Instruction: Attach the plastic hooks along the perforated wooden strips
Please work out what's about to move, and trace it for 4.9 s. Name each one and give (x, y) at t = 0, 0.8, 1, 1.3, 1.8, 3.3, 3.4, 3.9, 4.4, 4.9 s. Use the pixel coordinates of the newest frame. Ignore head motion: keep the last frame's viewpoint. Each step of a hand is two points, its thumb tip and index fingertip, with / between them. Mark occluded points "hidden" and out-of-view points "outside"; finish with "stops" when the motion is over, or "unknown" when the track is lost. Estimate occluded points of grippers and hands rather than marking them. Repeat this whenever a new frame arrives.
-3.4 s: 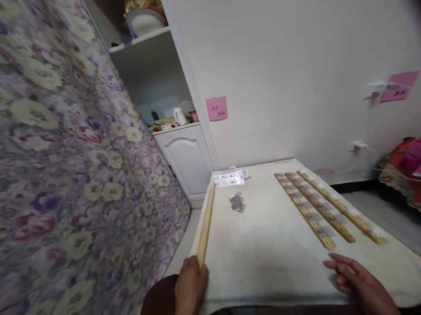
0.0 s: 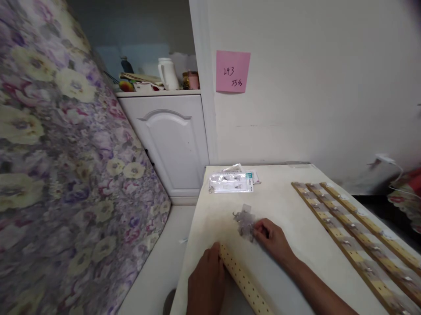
clear plastic adhesive hook: (249, 230) (230, 236) (225, 252) (229, 254) (226, 252) stops
left hand: (221, 260)/(220, 245) (223, 261)/(219, 239) (226, 265)/(221, 241) (228, 265)/(228, 250) (222, 262)/(218, 250) (222, 257)/(223, 252) stops
right hand: (255, 231)/(256, 232) (231, 247)/(231, 250) (225, 256)/(229, 260) (228, 260)/(232, 264) (233, 248)/(232, 241) (235, 251)/(230, 241) (235, 250)/(230, 241) (236, 250)/(231, 241) (236, 249)/(231, 240) (232, 251)/(230, 241)

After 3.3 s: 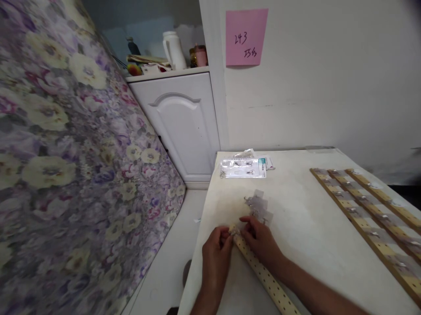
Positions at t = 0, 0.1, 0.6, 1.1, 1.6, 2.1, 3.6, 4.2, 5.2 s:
perforated wooden strip: (274, 289) (274, 289) (274, 289) (274, 289) (274, 289) (274, 289) (273, 295) (251, 269) (246, 257)
clear plastic adhesive hook: (236, 231) (236, 231) (235, 230) (235, 229) (236, 229) (234, 229) (223, 205) stops
left hand: (232, 235)/(233, 231) (232, 235)/(233, 231) (232, 236)/(233, 231) (232, 235)/(233, 230) (234, 234)/(233, 230) (234, 234)/(229, 226) (224, 248)/(227, 240) (230, 251)/(232, 246) (231, 246)/(235, 242)
right hand: (245, 231)/(240, 222) (245, 231)/(240, 222) (246, 231)/(241, 222) (246, 230)/(241, 222) (242, 231)/(240, 222) (240, 232)/(240, 222) outside (258, 279)/(261, 271) (269, 198)/(270, 198)

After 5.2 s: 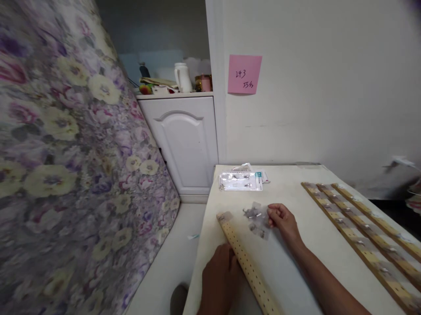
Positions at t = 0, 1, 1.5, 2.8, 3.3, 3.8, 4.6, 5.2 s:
clear plastic adhesive hook: (264, 213) (230, 230) stops
left hand: (234, 257)/(237, 253) (226, 241)/(228, 238) (225, 239)/(227, 237) (226, 241)/(225, 233) (227, 240)/(228, 233) (227, 240)/(228, 234) (227, 240)/(229, 234) (228, 240)/(227, 231)
right hand: (268, 209)/(268, 209) (240, 229)/(236, 225) (238, 232)/(235, 224) (240, 232)/(235, 224) (240, 231)/(235, 224) (242, 231)/(235, 221) (241, 240)/(231, 232) (258, 223)/(252, 220)

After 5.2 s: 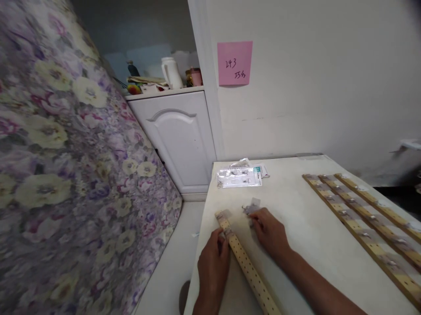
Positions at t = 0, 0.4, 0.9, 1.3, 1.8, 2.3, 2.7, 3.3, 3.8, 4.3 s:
left hand: (226, 240)/(225, 230) (222, 248)/(220, 236) (226, 252)/(227, 241) (227, 252)/(232, 248) (243, 261)/(241, 242) (235, 258)/(231, 246) (238, 262)/(233, 247) (237, 259)/(236, 250) (237, 261)/(238, 253) (237, 261)/(237, 253)
right hand: (256, 221)/(250, 218) (256, 227)/(252, 221) (254, 226)/(250, 227) (254, 226)/(250, 229) (239, 249)/(239, 255) (245, 239)/(244, 242) (244, 248)/(246, 244) (247, 245)/(245, 242) stops

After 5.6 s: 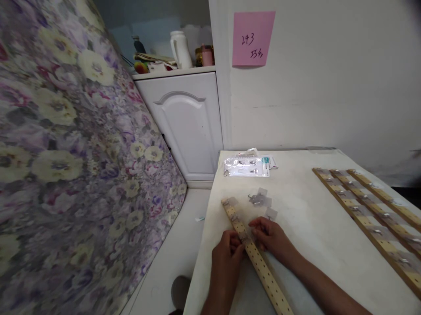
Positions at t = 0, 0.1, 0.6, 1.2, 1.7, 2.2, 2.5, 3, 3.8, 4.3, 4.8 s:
perforated wooden strip: (259, 263) (259, 263) (259, 263) (259, 263) (259, 263) (259, 263) (259, 263) (259, 263) (262, 273) (262, 267) (252, 244)
left hand: (243, 243)/(242, 238) (243, 243)/(242, 237) (244, 243)/(245, 239) (243, 244)/(245, 238) (244, 244)/(245, 237) (243, 245)/(245, 237) (244, 244)/(245, 237) (241, 245)/(239, 236) (240, 250)/(240, 245) (239, 251)/(240, 248) (240, 248)/(241, 250)
right hand: (253, 230)/(251, 228) (253, 230)/(251, 229) (253, 230)/(252, 229) (253, 230)/(252, 229) (253, 230)/(252, 229) (251, 233)/(250, 227) (249, 234)/(249, 227) (248, 233)/(250, 227) (260, 260)/(265, 258) (259, 263)/(263, 257) (246, 237)/(251, 233)

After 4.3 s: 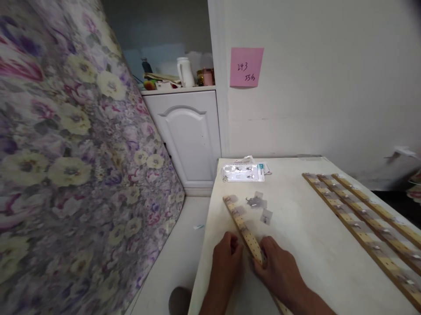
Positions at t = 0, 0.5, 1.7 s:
perforated wooden strip: (259, 258) (250, 240) (251, 238)
left hand: (239, 247)/(240, 244) (240, 244)/(241, 246) (243, 239)/(244, 243)
right hand: (258, 258)/(260, 252) (245, 235)/(249, 232) (273, 212)/(271, 210)

